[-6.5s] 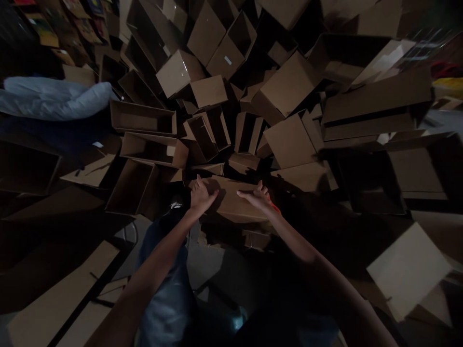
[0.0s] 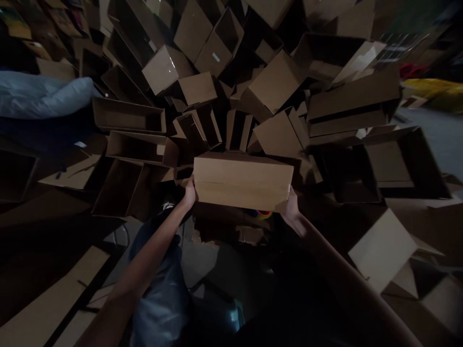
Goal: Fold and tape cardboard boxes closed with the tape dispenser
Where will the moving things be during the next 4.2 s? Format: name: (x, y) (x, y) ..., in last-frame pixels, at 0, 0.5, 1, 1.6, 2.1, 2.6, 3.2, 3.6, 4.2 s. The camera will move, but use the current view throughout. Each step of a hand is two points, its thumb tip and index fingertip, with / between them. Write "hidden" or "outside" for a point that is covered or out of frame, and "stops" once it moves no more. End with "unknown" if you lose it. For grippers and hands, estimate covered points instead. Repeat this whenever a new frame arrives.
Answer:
long brown cardboard box: (243, 181) (236, 169) (224, 178) (227, 188) (228, 168) (232, 168) (234, 170) (235, 174) (238, 186)
right hand: (283, 180)/(263, 179) (289, 174)/(284, 149) (268, 194)/(293, 155) (264, 208)/(281, 169) (281, 182)/(280, 158) (275, 178)/(274, 161) (275, 179)/(281, 157) (276, 180)/(280, 158) (274, 179)/(272, 168)

